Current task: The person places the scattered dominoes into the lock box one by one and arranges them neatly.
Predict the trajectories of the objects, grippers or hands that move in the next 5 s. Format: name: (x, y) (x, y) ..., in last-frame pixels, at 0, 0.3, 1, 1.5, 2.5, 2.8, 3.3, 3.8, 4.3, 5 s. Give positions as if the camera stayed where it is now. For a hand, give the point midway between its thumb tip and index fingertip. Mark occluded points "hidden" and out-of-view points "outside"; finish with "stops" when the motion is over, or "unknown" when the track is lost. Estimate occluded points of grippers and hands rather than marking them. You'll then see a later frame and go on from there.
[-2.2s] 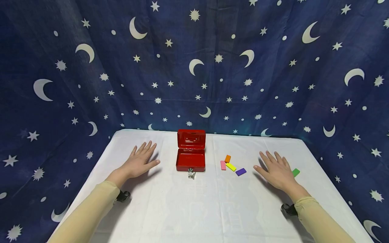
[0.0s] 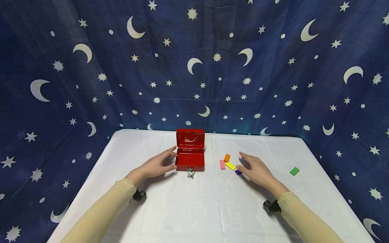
right hand: (240, 160) (239, 159) (236, 156) (234, 157) (232, 159) (231, 160) (231, 160) (232, 159) stops

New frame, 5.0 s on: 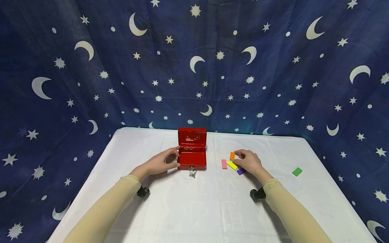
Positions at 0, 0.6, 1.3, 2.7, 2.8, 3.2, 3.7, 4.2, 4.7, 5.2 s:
orange domino: (232, 157) (232, 157) (220, 150) (185, 154) (184, 155) (182, 158) stops
right hand: (236, 158) (236, 158) (223, 151) (188, 155) (186, 156) (184, 159) (184, 159) (183, 159) (183, 159) (187, 156)

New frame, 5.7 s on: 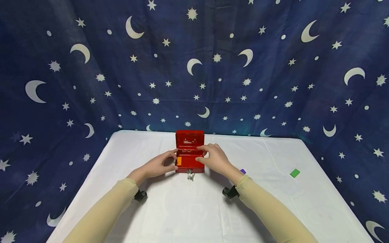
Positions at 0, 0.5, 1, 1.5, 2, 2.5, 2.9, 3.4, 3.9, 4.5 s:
right hand: (198, 155) (218, 154) (233, 163) (239, 172) (243, 175) (244, 176) stops

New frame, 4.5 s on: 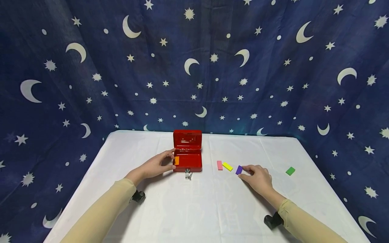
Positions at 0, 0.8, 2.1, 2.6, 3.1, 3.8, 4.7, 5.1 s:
purple domino: (239, 170) (239, 169) (204, 153) (193, 155) (189, 156) (184, 157) (181, 160) (181, 160)
right hand: (243, 173) (244, 171) (207, 155) (196, 155) (192, 156) (186, 158) (184, 161) (184, 162)

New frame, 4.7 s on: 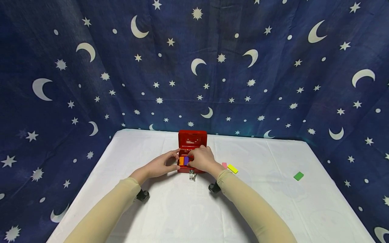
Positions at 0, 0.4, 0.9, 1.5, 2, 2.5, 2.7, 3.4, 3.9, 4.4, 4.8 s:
right hand: (189, 162) (188, 162) (188, 163) (188, 163) (188, 163) (187, 162) (188, 161) (197, 159) (216, 158) (234, 160) (252, 164)

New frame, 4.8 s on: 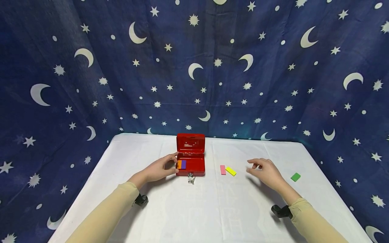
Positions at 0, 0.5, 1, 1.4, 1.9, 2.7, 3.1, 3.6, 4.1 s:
right hand: (250, 166) (271, 170) (288, 173) (296, 176) (301, 178) stops

